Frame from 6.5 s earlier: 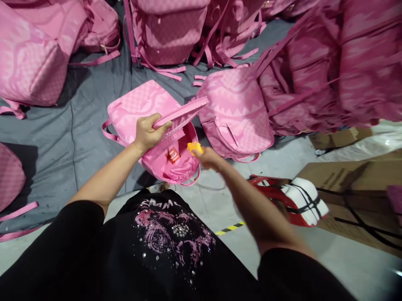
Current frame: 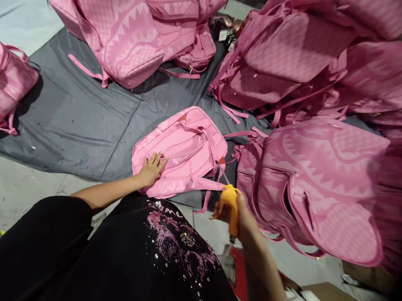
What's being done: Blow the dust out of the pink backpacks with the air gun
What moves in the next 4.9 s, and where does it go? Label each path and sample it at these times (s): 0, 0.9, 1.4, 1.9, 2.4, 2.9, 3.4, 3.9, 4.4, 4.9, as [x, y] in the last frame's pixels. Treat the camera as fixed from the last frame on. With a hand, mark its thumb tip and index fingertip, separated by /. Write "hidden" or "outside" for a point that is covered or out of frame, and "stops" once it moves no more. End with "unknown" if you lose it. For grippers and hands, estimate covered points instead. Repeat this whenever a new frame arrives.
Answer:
yellow air gun: [230, 203] [193, 154] [186, 145] [228, 160] [252, 187] [226, 195] [177, 214] [184, 208] [190, 210] [168, 214]
pink shark-print backpack: [179, 153] [179, 155] [176, 157] [175, 150] [179, 152] [180, 151] [183, 149] [183, 148] [184, 146] [186, 141]
left hand: [154, 174]/[167, 158] [137, 154]/[150, 160] [150, 155]/[151, 154] [177, 190]/[184, 175] [168, 164]/[171, 169] [182, 181]/[182, 169] [148, 150]/[151, 154] [157, 148]/[167, 159] [158, 142]/[171, 154] [161, 184]/[171, 167]
right hand: [240, 191]/[220, 196] [190, 159]/[192, 166] [182, 149]/[186, 155] [216, 163]/[222, 168] [249, 187]/[250, 201] [225, 200]/[227, 202] [173, 222]/[176, 225] [176, 211]/[180, 210] [185, 212]/[187, 213] [164, 223]/[166, 223]

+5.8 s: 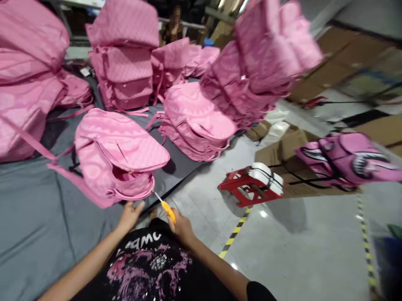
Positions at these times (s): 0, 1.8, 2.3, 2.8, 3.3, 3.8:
yellow air gun: [168, 210] [134, 192] [151, 155] [155, 177] [147, 183] [172, 168]
pink shark-print backpack: hidden [129, 162] [119, 163] [117, 162] [124, 158] [118, 161]
right hand: [167, 216]/[168, 211] [136, 197]/[144, 195] [153, 160]/[155, 160] [151, 170]/[152, 183] [142, 180]/[148, 189] [168, 172]/[179, 176]

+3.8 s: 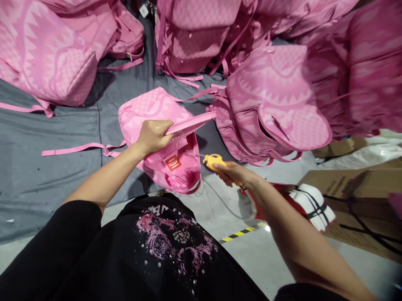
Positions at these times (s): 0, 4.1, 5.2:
yellow air gun: [214, 162] [200, 150] [147, 147]
pink shark-print backpack: [161, 138] [278, 91] [278, 91]
pink shark-print backpack: hidden [107, 137] [120, 146]
left hand: [174, 132]/[167, 136] [124, 169]/[118, 161] [120, 162]/[121, 158]
right hand: [209, 166]/[219, 173] [192, 149]/[192, 154] [146, 137]/[153, 137]

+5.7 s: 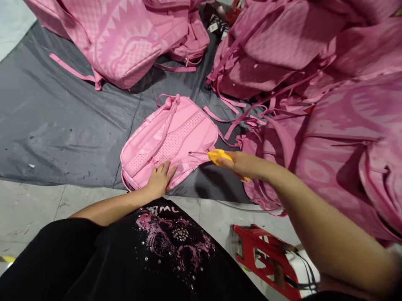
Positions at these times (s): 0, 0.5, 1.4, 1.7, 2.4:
yellow air gun: [220, 157] [238, 162] [182, 199] [187, 193] hidden
pink shark-print backpack: [170, 144] [176, 144] [177, 143] [179, 138] [179, 137]
left hand: [171, 184]/[176, 164] [176, 168]/[176, 163] [145, 148]/[151, 153] [150, 144]/[160, 155] [148, 143]/[164, 155]
right hand: [222, 153]/[224, 154] [239, 162]/[238, 164] [179, 204]/[182, 206] [184, 198]/[188, 198] unknown

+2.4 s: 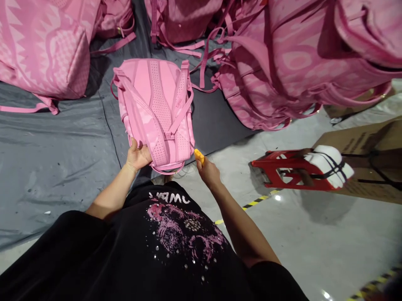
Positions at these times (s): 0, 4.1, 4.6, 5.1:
pink shark-print backpack: [156, 113] hidden [186, 138] [186, 138]
pink checkered bag: hidden outside outside [20, 243]
left hand: [131, 135]/[153, 138] outside outside [110, 185]/[45, 183]

